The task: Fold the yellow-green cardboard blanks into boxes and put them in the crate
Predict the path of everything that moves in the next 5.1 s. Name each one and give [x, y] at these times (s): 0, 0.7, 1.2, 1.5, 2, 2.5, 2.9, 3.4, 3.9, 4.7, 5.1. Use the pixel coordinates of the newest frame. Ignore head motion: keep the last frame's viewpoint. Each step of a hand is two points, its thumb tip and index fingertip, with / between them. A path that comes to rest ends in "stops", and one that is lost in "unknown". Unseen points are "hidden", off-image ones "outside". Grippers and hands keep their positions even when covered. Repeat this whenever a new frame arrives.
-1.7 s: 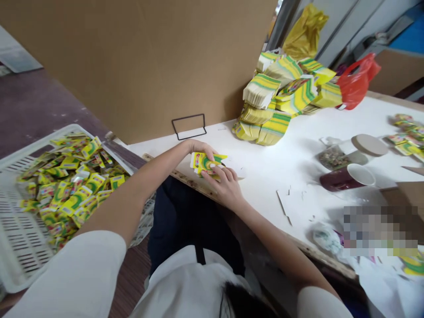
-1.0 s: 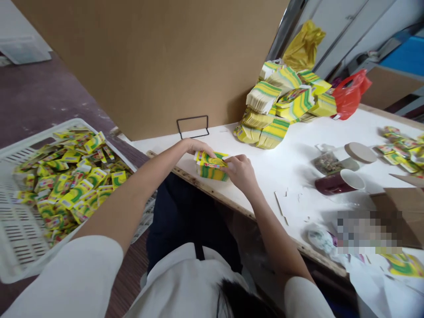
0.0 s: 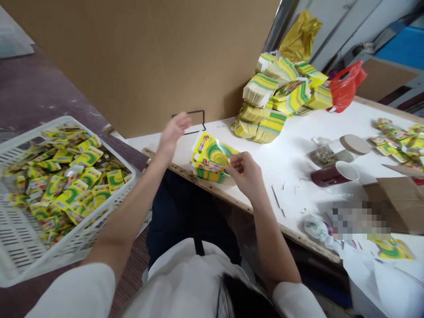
yellow-green cardboard box: [214, 154] [180, 201] [191, 194] [197, 191] [195, 192] [198, 192] [194, 203] [205, 208] [206, 211] [197, 206] [196, 208]
left hand: [186, 133]/[195, 128] [168, 196]/[180, 192] [179, 194]/[182, 184] [190, 200]/[193, 189] [196, 202]/[196, 192] [196, 200]/[197, 195] [174, 203]/[187, 186] [208, 223]/[203, 196] [203, 226]/[208, 202] [201, 217]/[201, 196] [197, 218]/[198, 199]
right hand: [224, 168]/[230, 163] [183, 222]/[192, 209] [207, 204]/[205, 204] [209, 203]/[209, 199] [210, 207]/[205, 198] [208, 204]/[205, 203] [212, 209]/[206, 208] [216, 208]/[222, 187] [202, 219]/[204, 188] [205, 214]/[200, 197] [203, 219]/[200, 211]

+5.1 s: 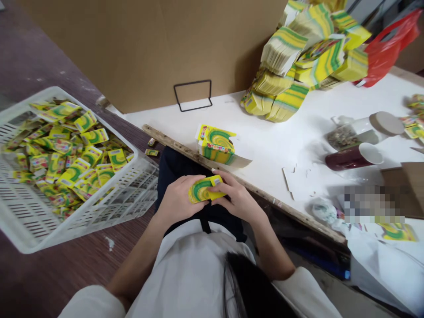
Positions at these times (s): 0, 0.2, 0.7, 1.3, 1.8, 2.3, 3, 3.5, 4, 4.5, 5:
yellow-green cardboard box: [205, 189] [208, 189] [209, 185] [211, 186] [206, 191] [156, 179] [58, 156] stops
yellow-green cardboard box: hidden hidden hidden hidden hidden [218, 136] [181, 180] [191, 183] [194, 184] [183, 185] [198, 183]
left hand: [204, 199]/[206, 180] [208, 198]/[202, 174] [202, 189]/[188, 175] [205, 190]/[198, 176] [208, 201]/[203, 180] [132, 168]/[139, 167] [161, 174]/[185, 171] [191, 180]/[195, 167] [188, 181]/[193, 167] [169, 181]/[188, 175] [180, 176]/[186, 170]
right hand: [212, 200]/[208, 192] [211, 200]/[209, 190] [214, 196]/[213, 186] [222, 188]/[220, 177] [213, 190]/[219, 171] [224, 145]/[230, 145] [193, 203]/[200, 195] [201, 195]/[207, 191] [204, 195]/[210, 188] [190, 206]/[196, 191] [210, 188]/[207, 191]

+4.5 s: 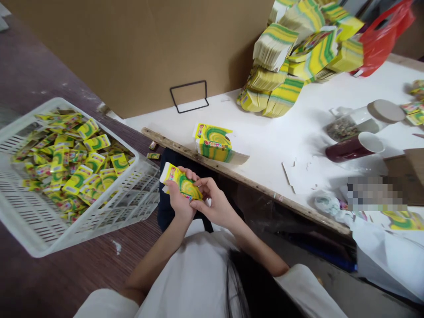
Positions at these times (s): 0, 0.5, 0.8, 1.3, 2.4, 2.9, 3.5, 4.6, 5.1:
yellow-green cardboard box: [182, 183] [198, 180] [205, 189] [209, 190] [202, 189] [204, 185] [183, 178] [92, 171] [92, 171]
yellow-green cardboard box: hidden hidden hidden hidden hidden hidden [215, 135] [190, 177] [192, 177]
left hand: [167, 179]/[186, 173] [179, 174]/[185, 169] [207, 209]/[201, 173] [208, 201]/[207, 184] [203, 199]/[203, 178] [206, 195]/[198, 172] [167, 172]/[160, 169] [187, 173]/[195, 167] [188, 172]/[197, 169]
right hand: [189, 203]/[195, 188] [209, 185]/[206, 188] [209, 194]/[200, 190] [208, 189]/[200, 175] [207, 198]/[201, 189] [208, 195]/[207, 188] [212, 190]/[218, 165] [203, 192]/[208, 193] [200, 196]/[207, 190]

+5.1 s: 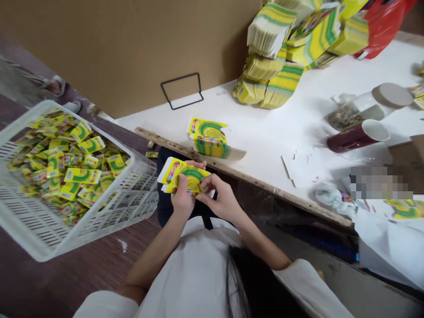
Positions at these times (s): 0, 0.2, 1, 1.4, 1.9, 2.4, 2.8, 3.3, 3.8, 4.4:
yellow-green cardboard box: [185, 178] [179, 180] [192, 189] [211, 186] [209, 192] [202, 187] [202, 184] [199, 183] hidden hidden
yellow-green cardboard box: hidden hidden hidden hidden hidden hidden hidden [208, 131] [208, 129] [184, 179]
left hand: [181, 172]/[191, 169] [173, 175]/[187, 171] [176, 184]/[183, 163] [212, 200]/[206, 173] [210, 202]/[209, 184] [203, 197]/[200, 178] [204, 195]/[201, 174] [197, 191]/[187, 168] [143, 167]/[149, 164] [175, 175]/[180, 158]
right hand: [195, 196]/[203, 189] [193, 198]/[202, 189] [210, 185]/[200, 187] [210, 181]/[218, 157] [204, 196]/[201, 169] [209, 194]/[202, 186] [209, 193]/[205, 184] [205, 192]/[211, 164] [220, 141]/[224, 136] [202, 188]/[206, 190]

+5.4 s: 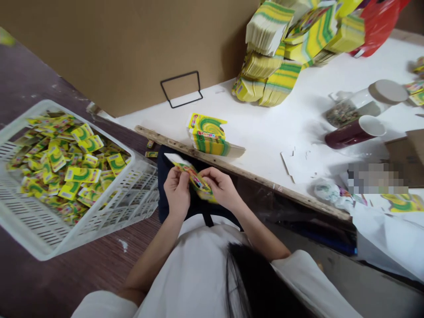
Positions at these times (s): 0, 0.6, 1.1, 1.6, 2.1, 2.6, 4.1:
yellow-green cardboard box: [192, 178] [174, 179] [181, 170] [187, 176] [186, 176] [189, 175] [209, 179]
left hand: [187, 169]/[186, 170] [167, 174]/[183, 170] [180, 171]/[195, 161] [187, 174]/[190, 158] [184, 174]/[189, 161] [186, 173]/[186, 169] [204, 192]/[202, 171]
right hand: [201, 176]/[198, 178] [185, 205]/[188, 183] [190, 193]/[198, 179] [196, 188]/[205, 181] [200, 185]/[205, 177] [194, 187]/[196, 179] [215, 181]/[205, 165]

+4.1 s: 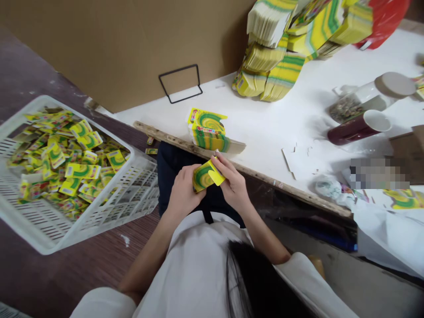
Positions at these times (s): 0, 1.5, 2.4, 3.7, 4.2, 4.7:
yellow-green cardboard box: [207, 175] hidden [108, 158] stops
yellow-green cardboard box: [207, 121] [208, 123] [186, 183] [207, 180] [210, 182] [205, 177]
right hand: [214, 177]/[204, 161] [224, 135]/[223, 132] [195, 185]/[200, 184] [206, 176]/[213, 156] [203, 181]/[195, 166] [206, 179]/[207, 153]

